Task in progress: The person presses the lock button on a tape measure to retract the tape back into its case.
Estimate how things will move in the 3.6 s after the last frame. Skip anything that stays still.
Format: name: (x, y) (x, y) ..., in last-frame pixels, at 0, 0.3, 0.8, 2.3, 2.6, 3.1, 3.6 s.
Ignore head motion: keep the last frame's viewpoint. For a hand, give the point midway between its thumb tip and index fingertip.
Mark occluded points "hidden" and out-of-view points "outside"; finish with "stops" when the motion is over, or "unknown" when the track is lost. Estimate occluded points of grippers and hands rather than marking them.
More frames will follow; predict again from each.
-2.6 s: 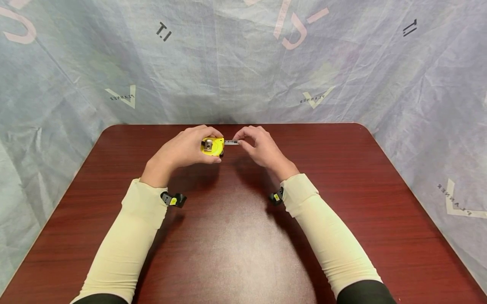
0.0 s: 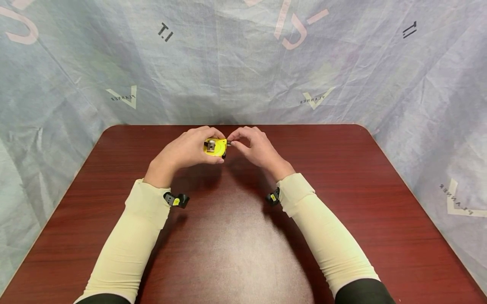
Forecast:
yellow tape measure: (215, 147) (213, 147) (209, 147) (175, 159) (169, 163) (162, 168) (158, 171)
left hand: (223, 151) (220, 151) (216, 151) (182, 162) (176, 165) (169, 171) (165, 174)
right hand: (231, 143) (234, 142) (243, 141) (298, 153) (304, 155) (315, 160) (323, 161)

